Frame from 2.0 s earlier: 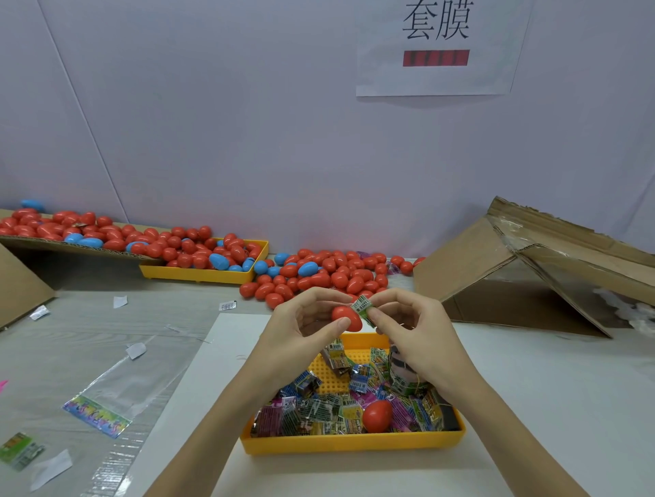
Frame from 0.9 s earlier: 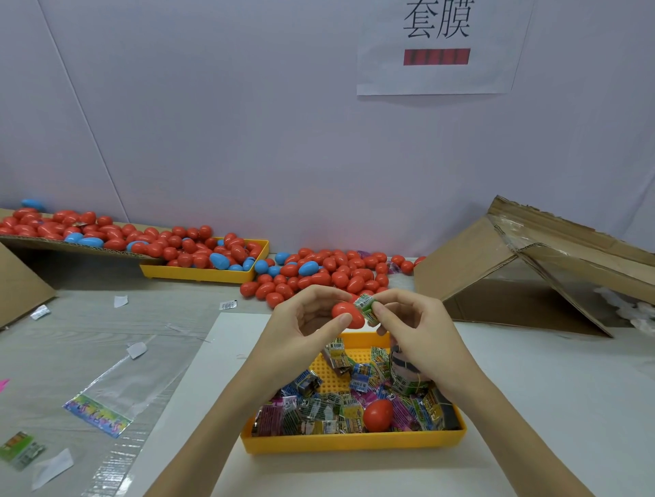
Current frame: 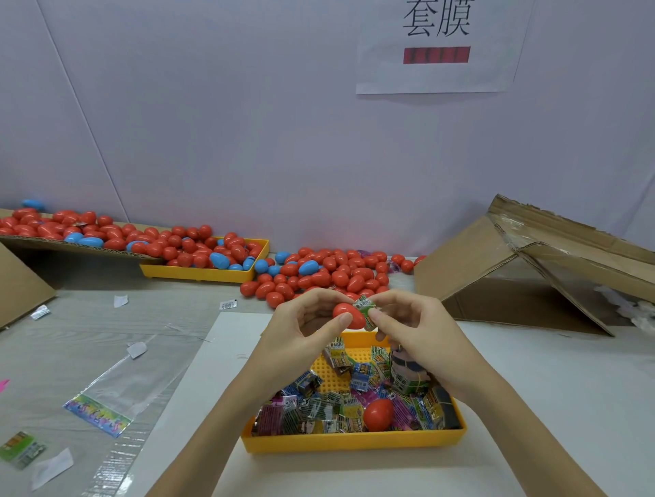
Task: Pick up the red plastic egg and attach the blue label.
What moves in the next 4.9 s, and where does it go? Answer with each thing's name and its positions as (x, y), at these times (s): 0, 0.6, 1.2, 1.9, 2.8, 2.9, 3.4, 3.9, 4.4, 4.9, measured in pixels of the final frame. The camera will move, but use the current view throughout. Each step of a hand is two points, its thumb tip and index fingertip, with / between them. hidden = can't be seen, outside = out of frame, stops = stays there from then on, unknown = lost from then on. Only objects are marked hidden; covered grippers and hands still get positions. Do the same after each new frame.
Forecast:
left hand: (349, 317)/(351, 302) (346, 313)/(351, 300) (347, 311)/(355, 300) (343, 305)/(347, 292) (349, 312)/(347, 292) (351, 314)/(348, 292) (350, 317)/(353, 289) (348, 320)/(354, 285) (352, 318)/(354, 287) (357, 329)/(358, 291)
right hand: (370, 310)/(364, 303) (375, 300)/(368, 310) (373, 300)/(359, 315) (365, 306)/(361, 313) (360, 312)/(365, 302) (361, 313)/(361, 306) (362, 306)/(353, 306) (358, 306)/(346, 307) (360, 296)/(340, 311) (359, 301)/(344, 321)

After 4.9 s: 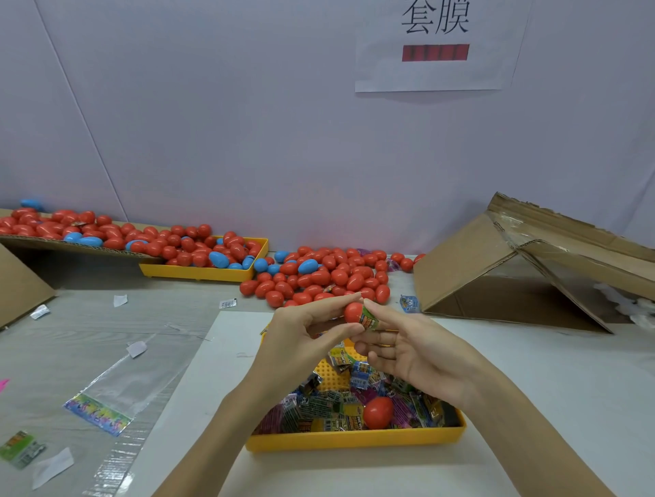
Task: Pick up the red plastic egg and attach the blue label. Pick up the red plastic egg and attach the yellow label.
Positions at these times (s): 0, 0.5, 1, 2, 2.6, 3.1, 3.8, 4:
red plastic egg: (358, 315) (360, 314) (352, 296) (352, 310) (430, 245) hidden hidden hidden
green printed label sleeve: (367, 319) (365, 318) (343, 297) (353, 310) hidden hidden hidden hidden
left hand: (356, 328)/(357, 290) (354, 324)/(358, 288) (339, 301)/(342, 289) (349, 300)/(353, 301) (316, 288)/(331, 310) (315, 294)/(326, 313) (334, 333)/(331, 327) (334, 329)/(331, 327)
right hand: (359, 299)/(344, 320) (359, 298)/(344, 314) (363, 301)/(359, 282) (342, 324)/(348, 287) (432, 244)/(424, 244) (521, 226)/(535, 202) (349, 307)/(342, 297) (351, 305)/(345, 295)

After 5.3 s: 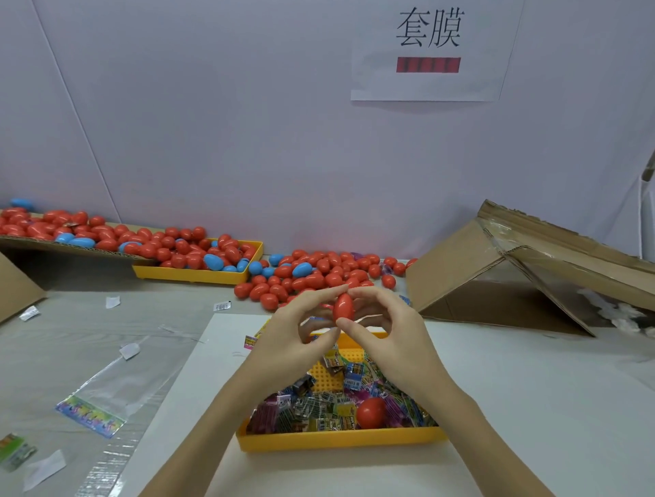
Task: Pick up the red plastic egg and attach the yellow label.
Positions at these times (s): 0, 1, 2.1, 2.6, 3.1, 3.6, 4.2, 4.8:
red plastic egg: (344, 308) (307, 305) (312, 325) (319, 339) (329, 317) (331, 328) stops
yellow printed label sleeve: hidden hidden hidden (351, 332) (360, 311) (359, 324) (353, 325) (348, 324)
left hand: (341, 324)/(349, 287) (308, 298)/(322, 286) (335, 323)/(335, 322) (332, 342)/(342, 334) (344, 326)/(338, 306) (350, 338)/(347, 319) (330, 312)/(344, 308) (331, 314)/(342, 315)
right hand: (339, 320)/(345, 294) (332, 340)/(340, 336) (342, 339)/(336, 342) (347, 332)/(347, 334) (351, 317)/(353, 316) (350, 326)/(356, 312) (348, 319)/(348, 294) (341, 331)/(338, 294)

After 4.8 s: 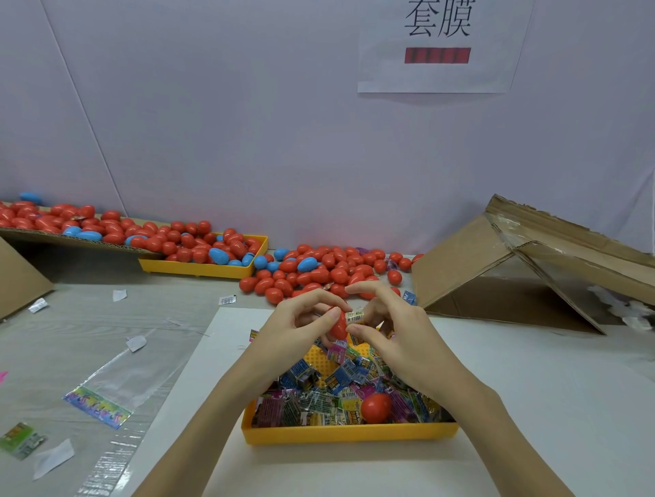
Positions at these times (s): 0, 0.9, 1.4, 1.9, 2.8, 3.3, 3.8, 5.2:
red plastic egg: (338, 325) (337, 321) (332, 315) (330, 317) (326, 311) (331, 312) (330, 311) (337, 308)
yellow printed label sleeve: (354, 319) (352, 313) (346, 306) (345, 310) (344, 311) (346, 303) (346, 306) (351, 300)
left hand: (336, 309)/(347, 310) (336, 305)/(342, 307) (332, 299)/(336, 300) (333, 298)/(337, 297) (334, 303)/(333, 299) (335, 298)/(336, 295) (334, 297)/(337, 296) (353, 316)/(340, 298)
right hand: (347, 326)/(344, 289) (351, 319)/(351, 288) (353, 309)/(357, 310) (351, 309)/(355, 308) (353, 307)/(352, 312) (355, 309)/(351, 310) (356, 313)/(348, 312) (351, 310)/(349, 301)

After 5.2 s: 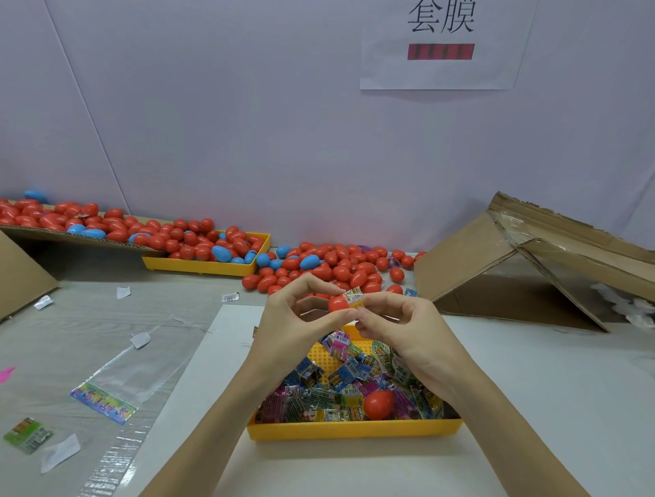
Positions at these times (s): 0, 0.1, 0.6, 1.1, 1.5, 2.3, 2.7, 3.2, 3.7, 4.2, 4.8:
red plastic egg: (340, 305) (340, 305) (342, 303) (341, 306) (340, 311) (341, 314) (341, 316) (341, 316) (342, 316) (343, 317) (344, 322)
left hand: (356, 313)/(343, 296) (355, 312)/(343, 293) (347, 310)/(344, 278) (348, 307)/(347, 280) (347, 313)/(349, 280) (348, 316)/(351, 298) (349, 318)/(351, 297) (349, 319)/(353, 301) (349, 320)/(351, 302) (351, 318)/(351, 301) (353, 323)/(354, 307)
right hand: (354, 307)/(352, 299) (354, 307)/(351, 296) (363, 301)/(358, 290) (366, 297)/(361, 284) (365, 303)/(360, 300) (360, 309)/(359, 308) (360, 311)/(359, 311) stops

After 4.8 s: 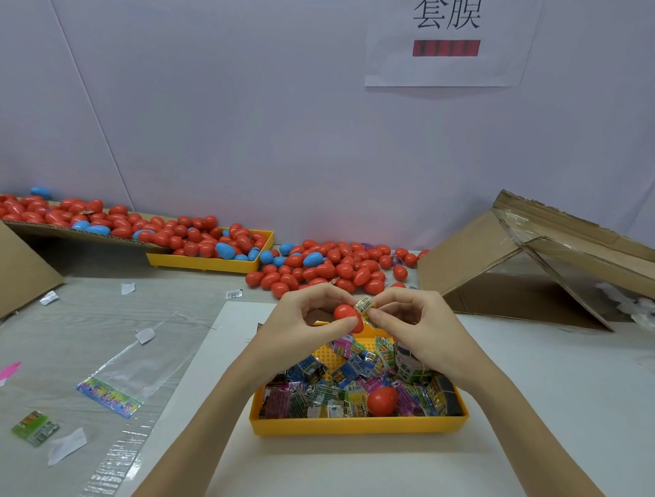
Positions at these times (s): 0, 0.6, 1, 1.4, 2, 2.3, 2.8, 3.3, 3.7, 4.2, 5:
red plastic egg: (348, 319) (352, 314) (351, 310) (345, 305) (343, 297) (344, 297) (350, 300) (353, 297) (347, 294) (353, 292) (358, 298)
yellow printed label sleeve: (364, 304) (365, 302) (364, 299) (359, 296) (355, 290) (357, 290) (360, 299) (358, 297) (356, 296) (361, 296) (360, 305)
left hand: (357, 320)/(358, 304) (355, 310)/(355, 297) (353, 305)/(353, 293) (350, 304)/(347, 290) (345, 292)/(344, 284) (349, 298)/(346, 285) (349, 303)/(353, 285) (347, 295)/(348, 284) (346, 291)/(348, 272) (349, 300)/(347, 277) (350, 298)/(352, 272)
right hand: (368, 311)/(363, 310) (373, 304)/(375, 306) (374, 301)/(368, 316) (373, 299)/(363, 301) (372, 298)/(362, 297) (361, 303)/(362, 292) (357, 310)/(356, 299) (350, 312)/(354, 291) (350, 305)/(356, 287) (350, 307)/(360, 276) (366, 286)/(346, 290)

